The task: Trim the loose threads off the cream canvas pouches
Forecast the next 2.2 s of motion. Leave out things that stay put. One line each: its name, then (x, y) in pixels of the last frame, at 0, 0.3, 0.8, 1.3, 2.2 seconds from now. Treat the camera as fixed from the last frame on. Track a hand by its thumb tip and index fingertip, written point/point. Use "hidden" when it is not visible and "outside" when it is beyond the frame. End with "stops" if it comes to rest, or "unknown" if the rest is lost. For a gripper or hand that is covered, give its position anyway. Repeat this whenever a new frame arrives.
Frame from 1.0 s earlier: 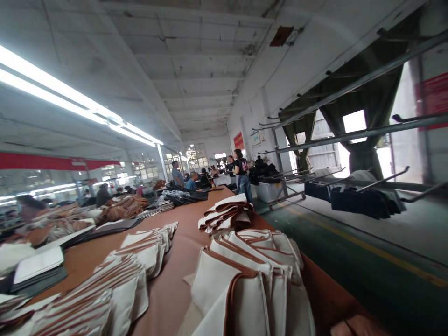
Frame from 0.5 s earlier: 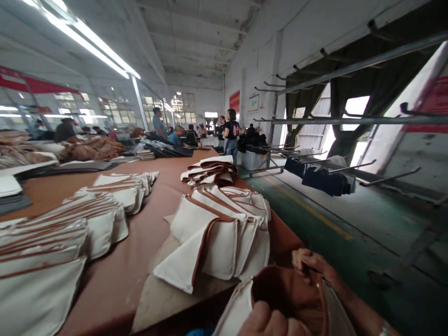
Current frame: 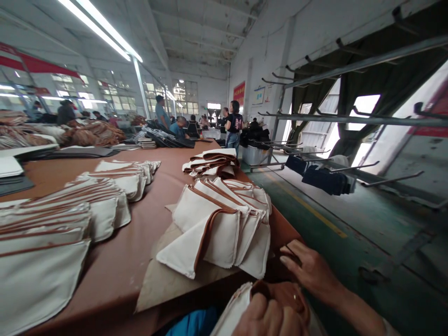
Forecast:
cream canvas pouch with brown trim: (270, 310) (250, 326) (283, 327) (278, 333) (282, 317)
dark metal thread snips: hidden (285, 284) (310, 253) (293, 275) (286, 261)
left hand: (285, 300)/(284, 331) (281, 308)/(278, 317) (239, 314)/(238, 305) outside/(274, 320) (277, 290)/(273, 305)
right hand: (286, 259)/(285, 261) outside/(261, 299) (297, 292)/(291, 277) (290, 304)/(269, 286) (279, 295)/(278, 285)

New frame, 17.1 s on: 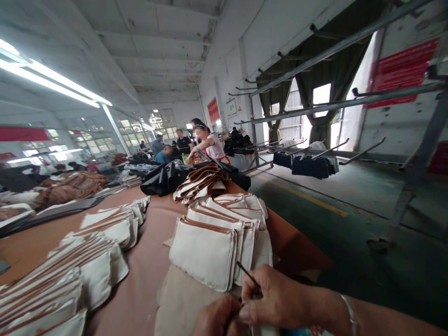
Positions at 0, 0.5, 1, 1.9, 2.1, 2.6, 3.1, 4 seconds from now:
cream canvas pouch with brown trim: (255, 327) (242, 313) (245, 334) outside outside outside outside outside
dark metal thread snips: (250, 278) (252, 276) (251, 294) outside (278, 317) (270, 282) (275, 295) (273, 278)
right hand: (246, 322)/(246, 312) (254, 318)/(249, 314) (256, 332)/(251, 328) (266, 328)/(257, 330) (270, 333)/(266, 333) (264, 309)/(277, 321) (267, 333)/(275, 335) (263, 307)/(270, 322)

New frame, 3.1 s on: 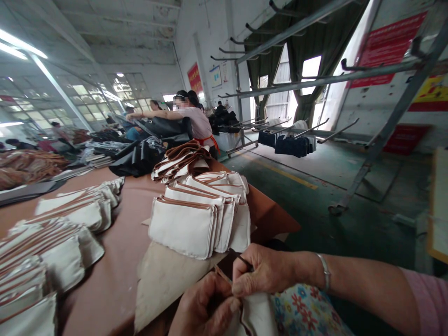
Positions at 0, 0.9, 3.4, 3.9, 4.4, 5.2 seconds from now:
cream canvas pouch with brown trim: (249, 314) (244, 303) hidden hidden (241, 276) (237, 307)
dark metal thread snips: (246, 263) (245, 248) hidden hidden (252, 236) (241, 262)
left hand: (240, 299)/(231, 307) (220, 291)/(228, 290) unknown
right hand: (235, 298)/(243, 297) (232, 276)/(240, 286) unknown

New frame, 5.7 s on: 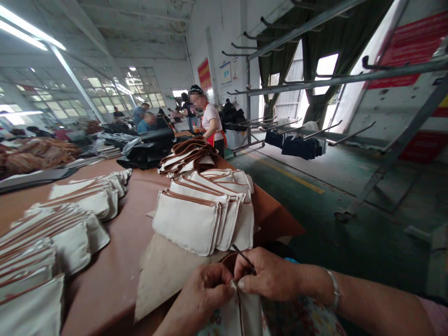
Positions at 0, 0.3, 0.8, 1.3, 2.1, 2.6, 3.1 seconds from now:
dark metal thread snips: (244, 259) (245, 257) (240, 258) (243, 260) hidden hidden (242, 275)
left hand: (235, 291)/(232, 294) (237, 289)/(233, 293) (234, 286)/(234, 298) (236, 282)/(233, 298) (231, 277)/(232, 302) (241, 296)/(229, 313) (238, 294)/(230, 315)
right hand: (243, 290)/(238, 286) (242, 288)/(239, 286) (244, 290)/(238, 280) (242, 282)/(242, 287) (243, 293)/(243, 298) (251, 310)/(241, 305) (244, 298)/(247, 299)

